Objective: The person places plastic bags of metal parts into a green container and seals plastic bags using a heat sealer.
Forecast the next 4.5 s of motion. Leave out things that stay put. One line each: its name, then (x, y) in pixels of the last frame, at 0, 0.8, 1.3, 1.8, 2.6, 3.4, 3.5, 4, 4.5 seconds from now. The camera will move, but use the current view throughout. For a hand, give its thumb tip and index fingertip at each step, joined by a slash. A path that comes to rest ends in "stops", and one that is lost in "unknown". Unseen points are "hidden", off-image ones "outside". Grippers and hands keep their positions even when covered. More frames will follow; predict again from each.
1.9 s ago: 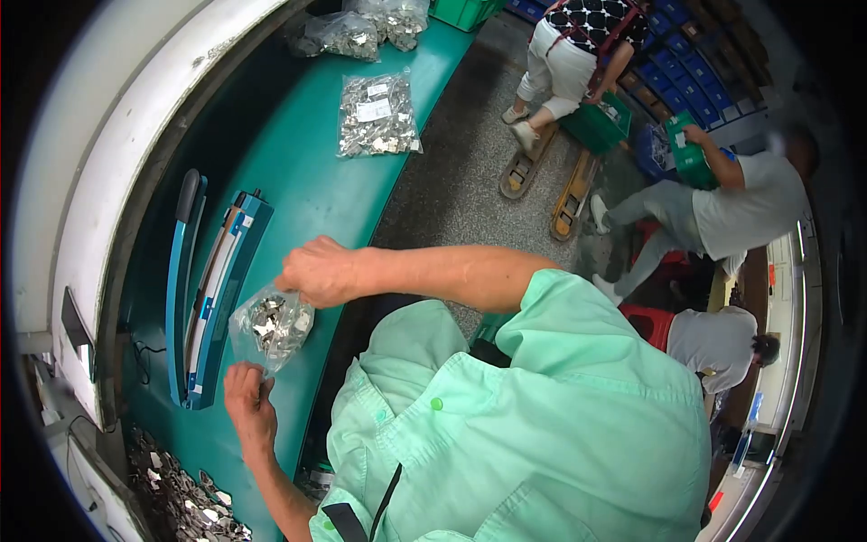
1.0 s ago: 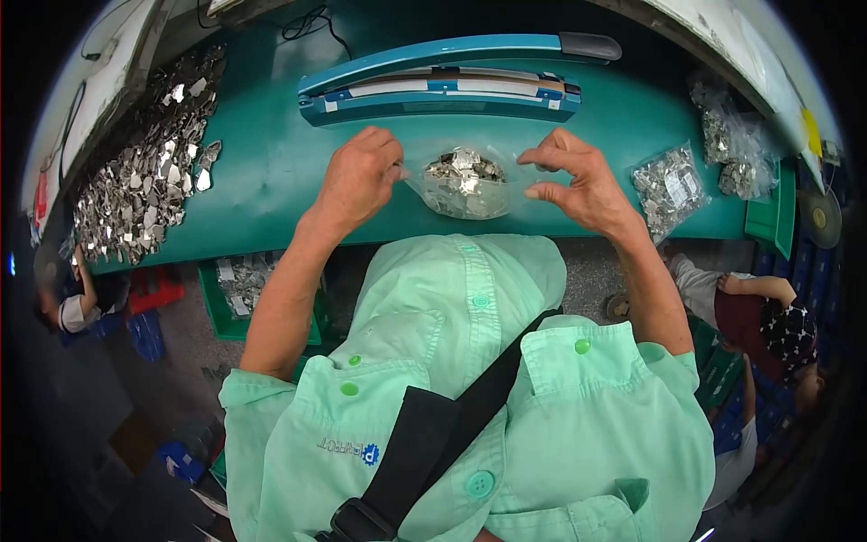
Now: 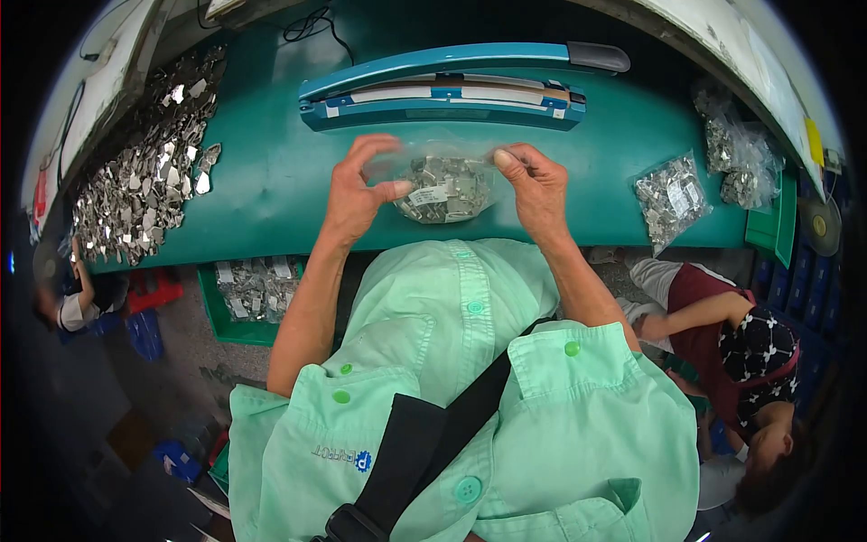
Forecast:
clear labeled bag of metal parts: (444, 186) (448, 151) (457, 146) (458, 146) (449, 149) stops
blue heat sealer: (447, 89) (447, 89) (447, 89) (438, 91) stops
left hand: (403, 176)/(397, 157) (402, 101)/(404, 114) (403, 94)/(405, 108) (402, 94)/(404, 109) (410, 121)/(406, 123) (415, 118)/(412, 120) stops
right hand: (498, 155)/(492, 158) (506, 79)/(506, 95) (511, 75)/(518, 79) (584, 42)/(583, 43) (565, 62)/(560, 60) stops

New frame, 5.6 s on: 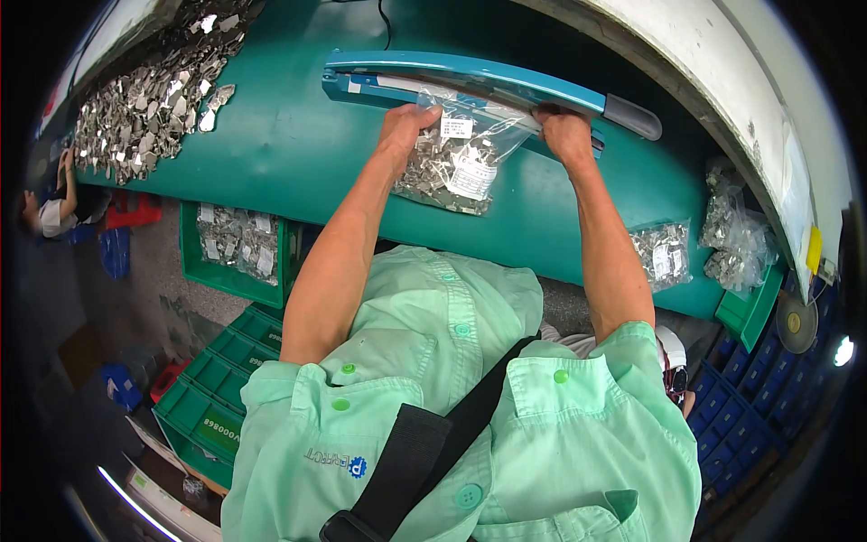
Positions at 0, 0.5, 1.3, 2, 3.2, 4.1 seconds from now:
clear labeled bag of metal parts: (457, 159) (452, 161) (291, 258) (218, 266) hidden hidden
flat clear bag of metal parts: (660, 256) (660, 256) (660, 256) hidden (667, 242) (667, 174)
left hand: (440, 108)/(437, 117) (434, 114)/(432, 121) (288, 235)/(311, 209) (204, 269)/(204, 254) (440, 287)/(441, 275) (559, 240)/(561, 233)
right hand: (535, 107)/(540, 103) (526, 157)/(530, 164) (279, 243)/(287, 241) (231, 259)/(235, 263) (631, 265)/(636, 265) (658, 202)/(654, 196)

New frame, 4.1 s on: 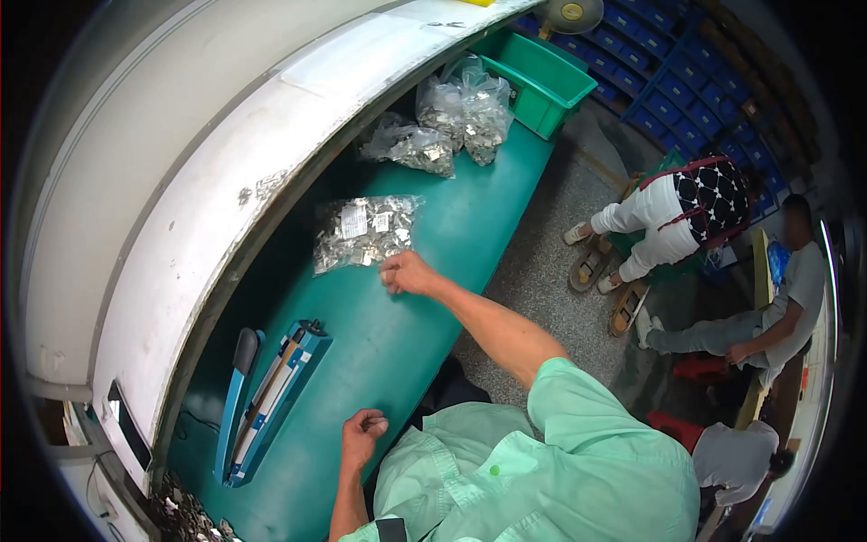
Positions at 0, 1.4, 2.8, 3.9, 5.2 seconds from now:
clear bag of metal parts with two labels: (412, 146) (435, 278) (358, 487) (358, 484) (328, 499)
left hand: (384, 425)/(382, 414) (433, 319)/(419, 301) (379, 526)/(371, 527) (342, 526)/(336, 527) (288, 537)/(284, 539)
right hand: (383, 273)/(380, 270) (420, 303)/(427, 307) (336, 486)/(327, 486) (344, 456)/(328, 465) (316, 497)/(324, 496)

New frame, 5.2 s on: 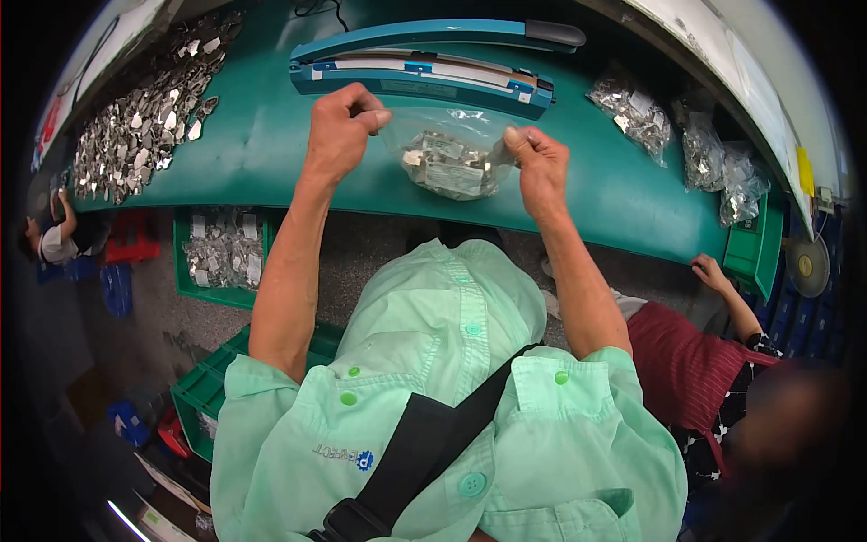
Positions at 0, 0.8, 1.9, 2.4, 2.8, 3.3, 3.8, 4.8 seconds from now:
clear bag of metal parts with two labels: (450, 156) (432, 106) (435, 98) (439, 96) (435, 90) (460, 81) (462, 76) (465, 92)
blue heat sealer: (427, 64) (427, 64) (420, 70) (417, 83) (415, 87) (415, 87) (414, 87) (416, 77)
left hand: (384, 120)/(377, 116) (367, 81)/(371, 87) (391, 65)/(392, 76) (390, 65)/(391, 77) (386, 85)/(389, 92) (395, 87)/(402, 89) (398, 83)/(406, 87) (411, 83)/(416, 88)
right hand: (505, 131)/(500, 141) (480, 89)/(472, 113) (558, 17)/(557, 22) (536, 47)/(533, 46) (537, 51)/(532, 50) (537, 55)/(534, 57) (538, 61)/(538, 61) (541, 44)/(538, 41)

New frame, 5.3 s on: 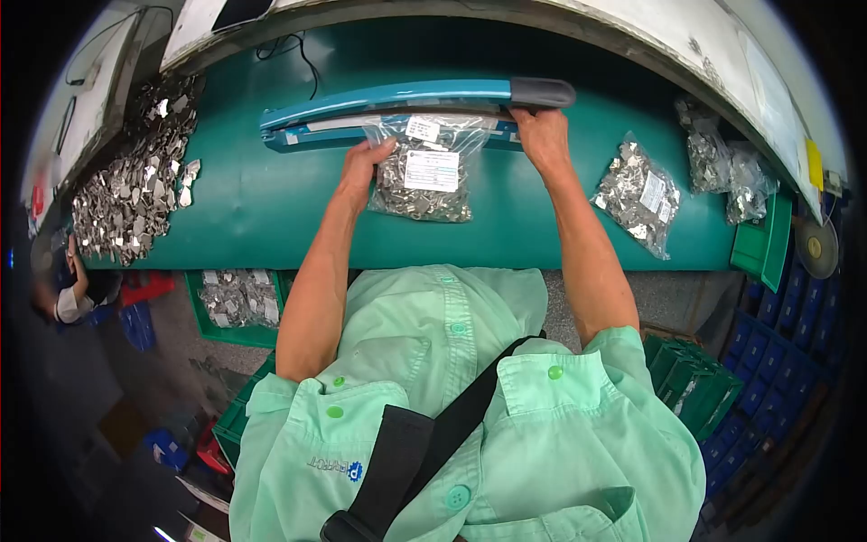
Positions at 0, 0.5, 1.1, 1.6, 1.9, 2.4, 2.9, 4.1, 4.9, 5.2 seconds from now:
flat clear bag of metal parts: (638, 195) (638, 195) (638, 195) (638, 195) (639, 191) (624, 193) (650, 197) (618, 209) (271, 188) (232, 137)
clear bag of metal parts with two labels: (425, 171) (429, 169) (413, 190) (223, 184) (206, 155) (203, 152) (203, 152) (203, 152) (203, 152) hidden
left hand: (394, 141)/(398, 141) (399, 138)/(401, 141) (371, 176)/(376, 183) (182, 196)/(188, 195) (177, 173)/(176, 176) (414, 235)/(415, 238) (602, 207)/(606, 185) (635, 180)/(635, 168) (201, 157)/(204, 160) (181, 118)/(170, 114)
right hand: (514, 104)/(521, 102) (492, 108)/(503, 101) (476, 168)/(475, 163) (406, 202)/(408, 194) (641, 209)/(654, 210) (666, 216)/(663, 222) (680, 224)/(685, 211) (690, 235)/(689, 226) (531, 242)/(526, 245) (581, 267)/(579, 265)

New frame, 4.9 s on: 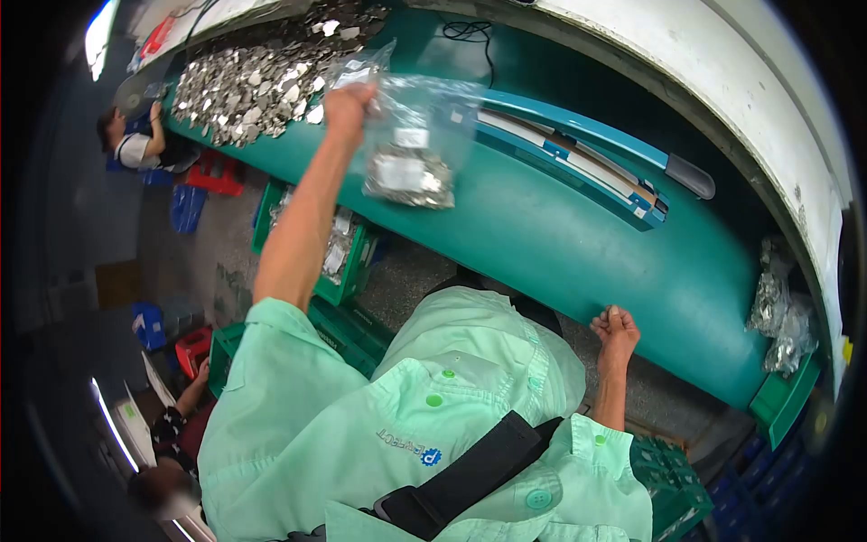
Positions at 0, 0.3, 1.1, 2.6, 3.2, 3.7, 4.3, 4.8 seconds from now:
flat clear bag of metal parts: (415, 149) (384, 88) (389, 88) (389, 88) (389, 88) (389, 88) (389, 88) hidden
small clear bag of metal parts: (769, 298) (769, 298) (752, 301) (693, 318) (716, 258) hidden hidden (728, 266)
left hand: (372, 84)/(372, 89) (349, 44)/(339, 36) (604, 307)/(605, 304) (693, 340)/(693, 323) (657, 370)/(649, 353) (516, 398)/(505, 391) (508, 412)/(501, 410) (569, 358)/(564, 341)
right hand: (614, 306)/(608, 308) (640, 348)/(638, 347) (764, 303)/(760, 311) (696, 318)/(696, 319) (747, 249)/(745, 253) (615, 341)/(615, 335) (545, 365)/(543, 358) (656, 362)/(656, 352)

